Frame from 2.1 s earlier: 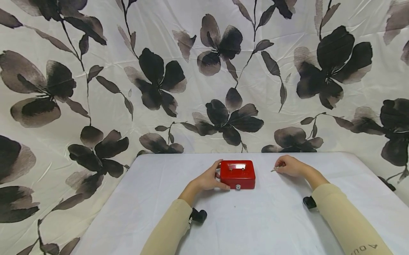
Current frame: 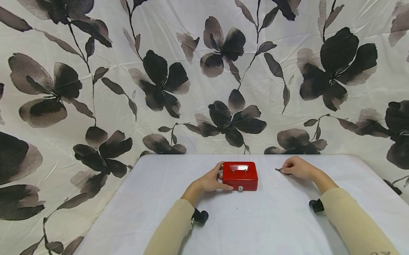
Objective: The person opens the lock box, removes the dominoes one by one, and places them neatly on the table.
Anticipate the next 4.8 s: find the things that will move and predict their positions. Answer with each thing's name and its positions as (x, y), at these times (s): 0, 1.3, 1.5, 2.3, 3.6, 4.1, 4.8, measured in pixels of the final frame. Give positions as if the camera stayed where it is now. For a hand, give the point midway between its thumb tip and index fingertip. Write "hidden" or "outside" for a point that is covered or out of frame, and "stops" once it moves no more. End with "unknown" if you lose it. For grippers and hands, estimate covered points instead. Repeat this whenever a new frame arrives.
small silver keys on a ring: (281, 171) (278, 170) (277, 171) (271, 178) (252, 184) (249, 186) (248, 188)
right hand: (274, 171) (271, 169) (270, 171) (263, 176) (246, 184) (243, 185) (242, 185)

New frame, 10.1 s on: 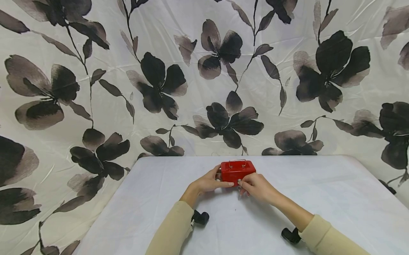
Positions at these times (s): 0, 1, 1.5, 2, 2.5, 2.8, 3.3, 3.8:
right hand: (233, 186) (233, 186) (233, 188) (234, 191) (234, 192) (233, 192) (233, 193) (235, 195)

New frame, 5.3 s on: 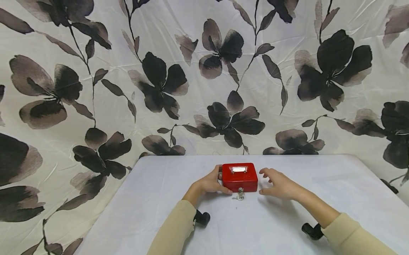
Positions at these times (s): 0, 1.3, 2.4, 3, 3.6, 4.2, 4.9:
right hand: (252, 182) (243, 172) (242, 173) (242, 171) (242, 169) (242, 163) (241, 157)

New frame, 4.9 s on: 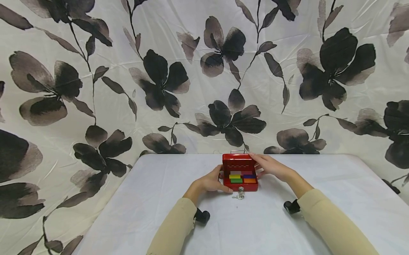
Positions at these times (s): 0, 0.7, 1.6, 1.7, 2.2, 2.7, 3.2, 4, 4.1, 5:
right hand: (242, 156) (242, 155) (243, 152) (243, 151) (242, 149) (243, 147) (244, 147) (246, 151) (246, 154) (244, 166)

